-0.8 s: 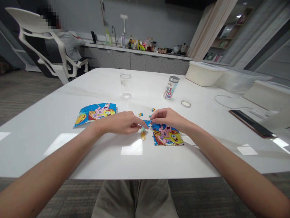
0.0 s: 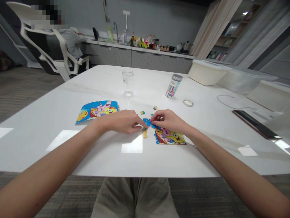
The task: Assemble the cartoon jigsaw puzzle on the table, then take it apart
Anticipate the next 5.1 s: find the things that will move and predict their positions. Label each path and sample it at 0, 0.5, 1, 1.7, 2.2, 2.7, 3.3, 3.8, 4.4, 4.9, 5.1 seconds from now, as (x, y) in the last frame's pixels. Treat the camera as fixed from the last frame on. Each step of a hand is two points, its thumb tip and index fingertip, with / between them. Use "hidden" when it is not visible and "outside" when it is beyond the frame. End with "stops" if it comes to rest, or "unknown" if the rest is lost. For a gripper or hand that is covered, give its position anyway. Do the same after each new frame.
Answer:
left hand: (139, 128)/(148, 131) (138, 128)/(147, 131) (138, 127)/(148, 131) (138, 128)/(148, 130) (137, 123)/(145, 123) (136, 119)/(141, 114) (133, 114)/(134, 114) (135, 119)/(142, 121) (130, 113)/(128, 114) (131, 115)/(131, 116) (132, 116)/(132, 116)
right hand: (153, 123)/(151, 124) (155, 127)/(151, 127) (154, 126)/(152, 128) (154, 125)/(152, 127) (155, 123)/(153, 127) (160, 110)/(156, 110) (165, 109)/(160, 108) (156, 118)/(155, 122) (161, 113)/(158, 110) (169, 115)/(161, 112) (167, 113)/(161, 111)

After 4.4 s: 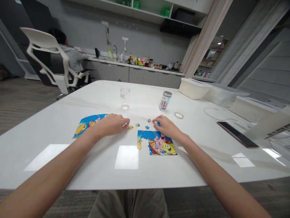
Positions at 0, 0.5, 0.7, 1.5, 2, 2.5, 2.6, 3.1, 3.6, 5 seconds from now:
right hand: (155, 125)/(152, 122) (162, 127)/(155, 124) (160, 125)/(155, 123) (154, 124)/(155, 120) (153, 122)/(154, 119) (153, 126)/(152, 120) (154, 127)/(153, 119) (154, 124)/(154, 118) stops

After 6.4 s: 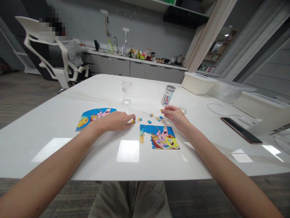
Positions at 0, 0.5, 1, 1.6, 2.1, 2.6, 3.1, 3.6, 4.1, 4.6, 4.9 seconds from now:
yellow and red jigsaw piece: (161, 110) (161, 112) (160, 112) (159, 114) (158, 116) (158, 117) (158, 117) (158, 118) hidden hidden hidden
right hand: (161, 111)/(165, 108) (161, 113)/(164, 109) (160, 114)/(163, 109) (160, 115)/(162, 110) (159, 115)/(161, 111) (160, 116)/(161, 111) (160, 116)/(161, 111) (159, 118)/(161, 112) (159, 118)/(159, 116) (158, 120)/(156, 116) (157, 120)/(155, 116)

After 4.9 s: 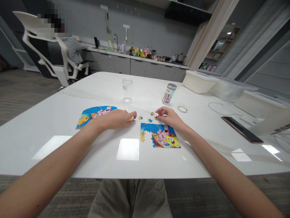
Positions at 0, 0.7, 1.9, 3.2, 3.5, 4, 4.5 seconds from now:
blue knobbed jigsaw piece: (150, 120) (150, 120) (151, 120) (154, 116) (155, 117) (157, 117) hidden
right hand: (157, 118)/(156, 114) (157, 119)/(155, 116) (154, 121)/(150, 123) (155, 118)/(153, 115) (154, 119)/(156, 117) (158, 118)/(156, 119) (155, 121)/(159, 119)

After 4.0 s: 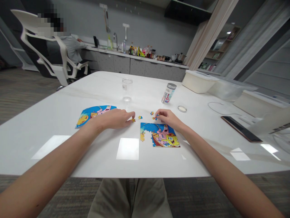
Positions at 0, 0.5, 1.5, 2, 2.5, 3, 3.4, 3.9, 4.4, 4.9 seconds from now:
blue knobbed jigsaw piece: (157, 116) hidden hidden hidden (161, 112) (161, 112) (161, 112) (154, 114) (156, 115) (161, 114)
right hand: (158, 118)/(156, 118) (155, 121)/(158, 118) (152, 113)/(165, 118) (159, 104)/(167, 115) (155, 114)/(158, 114) (158, 107)/(158, 115) (158, 110)/(158, 116) (153, 117)/(152, 115) (157, 115)/(155, 115) (163, 112)/(163, 111)

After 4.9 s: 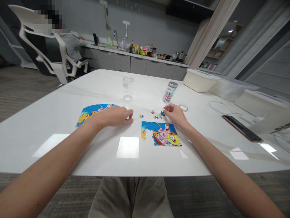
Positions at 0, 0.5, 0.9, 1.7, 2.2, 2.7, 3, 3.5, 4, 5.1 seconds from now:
blue knobbed jigsaw piece: (162, 113) (165, 114) (163, 113) (153, 118) (150, 122) (150, 125) stops
left hand: (131, 119)/(127, 119) (127, 122)/(127, 120) (133, 122)/(132, 120) (133, 123)/(134, 119) (129, 123)/(136, 121) (139, 131)/(141, 132) (140, 131)/(142, 130) (138, 125)/(139, 124) stops
right hand: (164, 111)/(164, 110) (167, 112)/(165, 110) (163, 115)/(162, 114) (152, 122)/(153, 117) (151, 125)/(151, 121) (151, 127)/(153, 126) (150, 126)/(151, 126) (150, 127)/(149, 125) (151, 127)/(148, 126) (153, 127)/(148, 122)

